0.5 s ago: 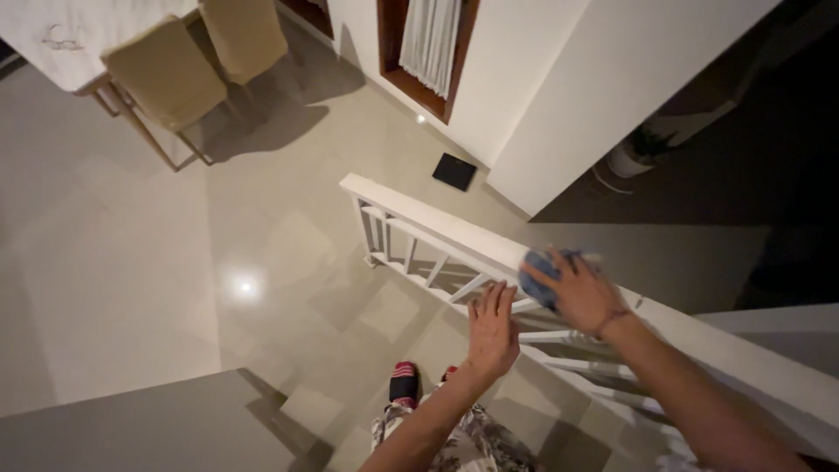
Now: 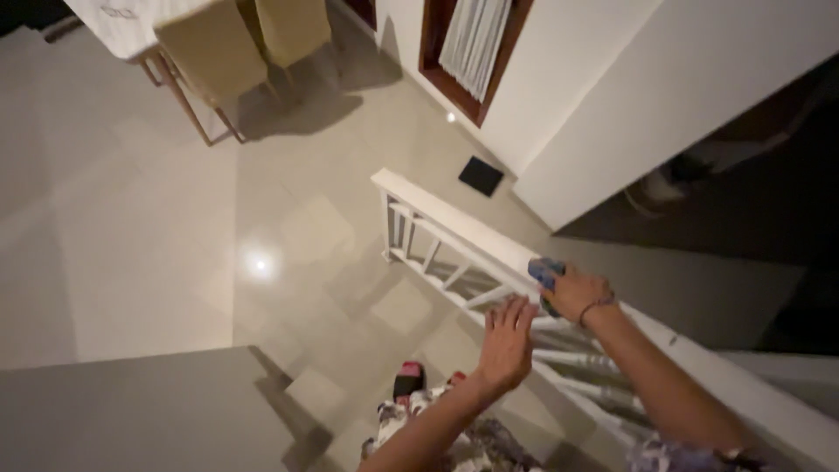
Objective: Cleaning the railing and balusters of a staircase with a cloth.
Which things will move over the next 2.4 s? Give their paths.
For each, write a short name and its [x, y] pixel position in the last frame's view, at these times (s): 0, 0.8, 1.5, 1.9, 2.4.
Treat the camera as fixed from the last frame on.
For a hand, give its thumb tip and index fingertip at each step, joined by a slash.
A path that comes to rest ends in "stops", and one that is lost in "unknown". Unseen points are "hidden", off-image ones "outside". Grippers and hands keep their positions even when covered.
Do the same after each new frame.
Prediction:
blue cloth: [547, 275] [473, 238] [422, 195] [425, 181] [424, 182]
left hand: [528, 338]/[534, 306] [534, 328]/[530, 292] [482, 315]/[488, 290] [417, 304]/[429, 283] [428, 298]/[435, 284]
right hand: [543, 293]/[547, 275] [467, 249]/[481, 240] [413, 200]/[431, 196] [414, 178]/[431, 174] [416, 181]/[431, 178]

